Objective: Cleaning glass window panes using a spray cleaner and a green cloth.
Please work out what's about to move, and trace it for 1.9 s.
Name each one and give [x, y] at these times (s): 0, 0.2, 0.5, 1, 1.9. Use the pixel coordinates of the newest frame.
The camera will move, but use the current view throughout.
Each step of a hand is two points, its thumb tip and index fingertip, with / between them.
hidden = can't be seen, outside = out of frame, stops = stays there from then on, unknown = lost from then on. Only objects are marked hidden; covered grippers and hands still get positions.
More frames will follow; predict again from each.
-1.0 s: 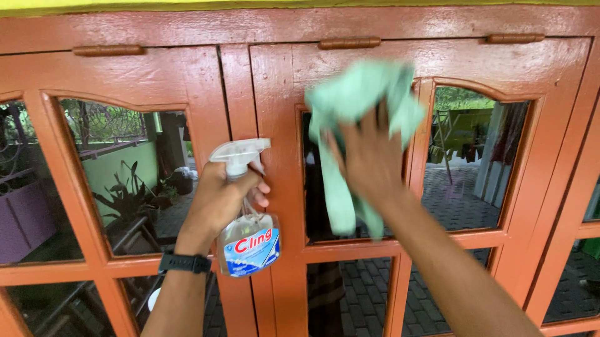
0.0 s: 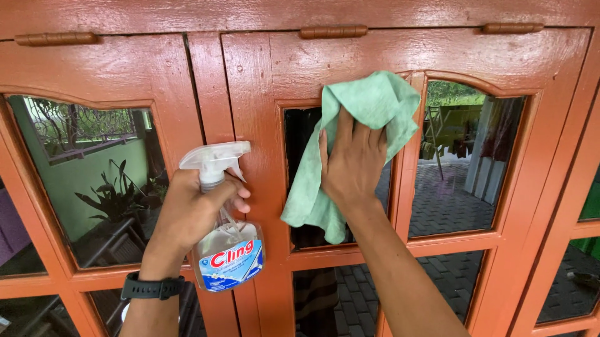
green cleaning cloth: [352, 145] [347, 162] [349, 190] [363, 270] [360, 138]
right hand: [322, 131]/[348, 97] [323, 151]/[346, 117] [325, 187]/[340, 163] [345, 263]/[352, 240] [331, 130]/[352, 100]

